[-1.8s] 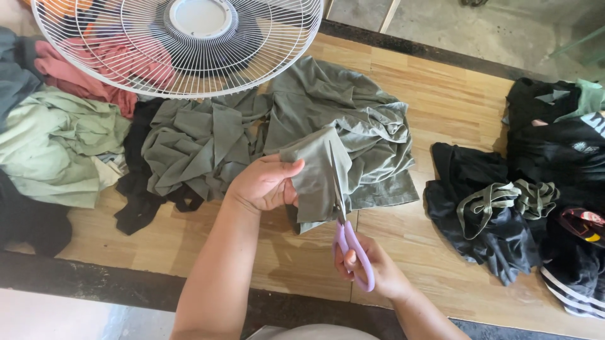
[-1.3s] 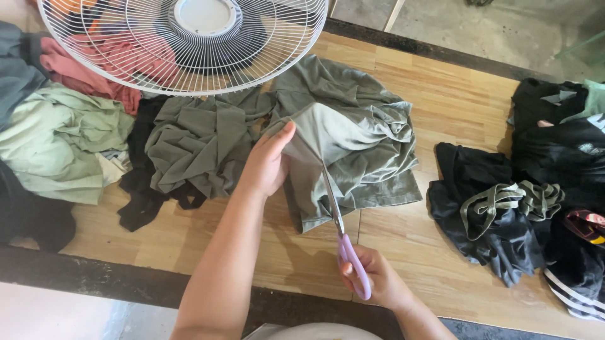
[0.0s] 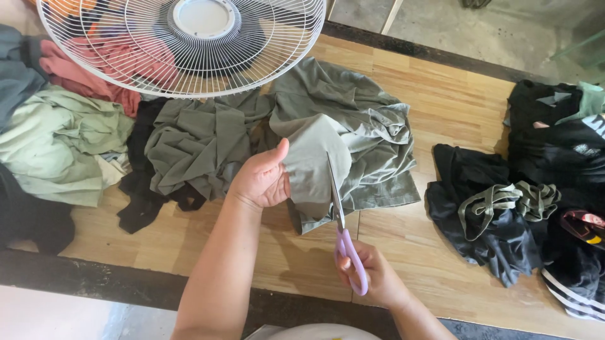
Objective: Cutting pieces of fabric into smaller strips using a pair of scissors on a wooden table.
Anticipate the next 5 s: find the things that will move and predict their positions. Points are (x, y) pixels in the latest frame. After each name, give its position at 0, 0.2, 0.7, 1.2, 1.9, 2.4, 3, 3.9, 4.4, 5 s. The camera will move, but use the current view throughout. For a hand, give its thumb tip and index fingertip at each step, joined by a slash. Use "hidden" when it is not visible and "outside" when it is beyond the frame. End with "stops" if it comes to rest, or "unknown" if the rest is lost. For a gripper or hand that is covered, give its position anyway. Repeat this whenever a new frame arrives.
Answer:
purple-handled scissors: (342, 229) (345, 226) (340, 224) (342, 231) (345, 209) (344, 205) (333, 249) (341, 240) (345, 241) (340, 218)
left hand: (281, 139)/(313, 148) (287, 143)/(321, 154) (292, 135)/(320, 139) (292, 140)/(317, 129) (314, 183)/(321, 139) (319, 192)/(331, 143) (303, 150)/(309, 147) (287, 135)/(314, 135) (288, 138)/(315, 138) (291, 141)/(316, 147)
right hand: (339, 260)/(345, 269) (356, 262)/(347, 270) (338, 258)/(342, 262) (340, 261)/(346, 269) (350, 239)/(342, 254) (344, 237)/(339, 251) (335, 283)/(334, 280) (339, 268)/(339, 274) (354, 272)/(348, 285) (343, 249)/(341, 260)

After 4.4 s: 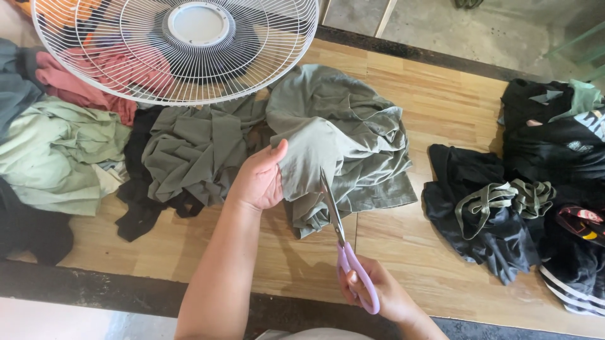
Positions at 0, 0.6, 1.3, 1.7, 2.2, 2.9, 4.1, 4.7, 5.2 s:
purple-handled scissors: (342, 242) (337, 219) (337, 219) (339, 229) (340, 211) (330, 225) (331, 240) (338, 226) (341, 230)
left hand: (283, 140)/(310, 139) (287, 143)/(312, 148) (306, 148)/(320, 149) (278, 129)/(305, 133) (318, 177)/(308, 123) (285, 134)/(313, 134) (286, 139)/(309, 143) (287, 140)/(324, 137) (290, 138)/(330, 140)
right hand: (352, 272)/(346, 286) (340, 249)/(338, 260) (338, 248)/(342, 260) (337, 258)/(340, 268) (344, 242)/(337, 254) (330, 261)/(335, 265) (332, 270)/(332, 274) (339, 258)/(335, 263) (347, 263)/(338, 268)

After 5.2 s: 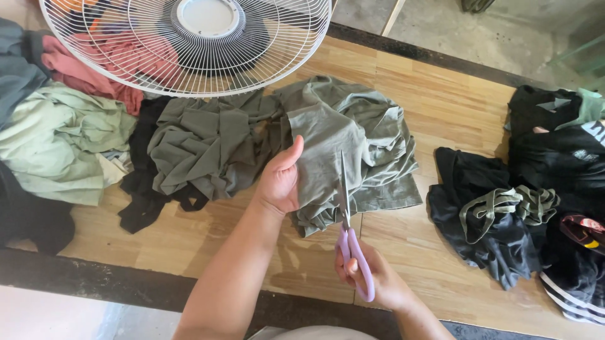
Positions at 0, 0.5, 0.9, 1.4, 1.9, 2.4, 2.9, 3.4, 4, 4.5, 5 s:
purple-handled scissors: (347, 229) (349, 223) (345, 206) (351, 206) (341, 238) (341, 235) (344, 234) (340, 232) (341, 231) (342, 221) (338, 232)
left hand: (300, 135)/(340, 138) (303, 137)/(343, 140) (304, 140)/(337, 144) (302, 143)/(336, 143) (288, 130)/(318, 125) (320, 167)/(319, 126) (330, 180)/(332, 141) (306, 133)/(323, 129) (323, 182)/(323, 143) (328, 199)/(327, 150) (296, 146)/(309, 144)
right hand: (352, 262)/(342, 267) (355, 256)/(344, 263) (347, 238)/(344, 251) (350, 246)/(348, 249) (335, 268)/(340, 272) (339, 265)/(341, 273) (351, 269)/(339, 268) (346, 267)/(337, 269) (338, 263)/(343, 271) (340, 250)/(339, 262) (339, 263)/(341, 273)

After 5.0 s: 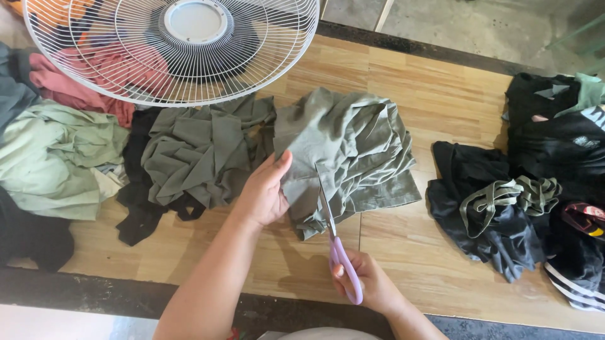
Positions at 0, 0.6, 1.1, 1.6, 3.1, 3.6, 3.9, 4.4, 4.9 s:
purple-handled scissors: (334, 236) (338, 227) (345, 231) (341, 242) (328, 244) (330, 237) (332, 229) (332, 236) (334, 230)
left hand: (286, 152)/(300, 148) (322, 186)/(321, 147) (291, 156)/(325, 156) (278, 143)/(300, 128) (253, 140)/(306, 146) (259, 145)/(310, 154) (269, 148)/(318, 158) (306, 175)/(303, 144) (319, 197)/(319, 157)

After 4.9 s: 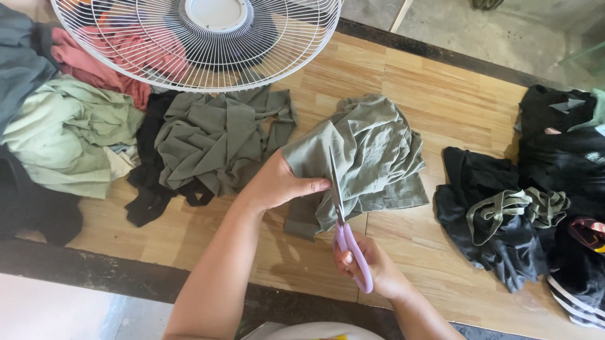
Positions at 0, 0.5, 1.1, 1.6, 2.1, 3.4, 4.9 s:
purple-handled scissors: (342, 223) (343, 221) (339, 223) (338, 226) (345, 223) (339, 235) (342, 231)
left hand: (330, 188)/(332, 148) (321, 176)/(327, 154) (322, 180)/(325, 162) (322, 181)/(325, 158) (331, 201)/(340, 164) (273, 127)/(310, 123) (322, 180)/(327, 151)
right hand: (346, 254)/(342, 260) (348, 252)/(342, 261) (342, 254)/(340, 262) (335, 256)/(339, 265) (350, 255)/(341, 265) (337, 267)/(341, 272) (349, 266)/(341, 271)

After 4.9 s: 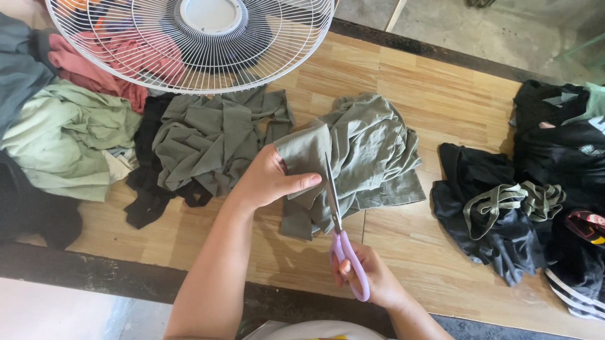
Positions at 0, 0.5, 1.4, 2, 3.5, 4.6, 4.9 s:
olive green garment: (349, 159) (348, 159) (349, 159) (350, 163) (351, 164) (322, 110) (317, 125)
left hand: (317, 181)/(321, 153) (319, 187)/(325, 152) (321, 176)/(322, 160) (329, 196)/(331, 166) (327, 191)/(329, 169) (356, 106)/(362, 103) (299, 139)/(293, 112)

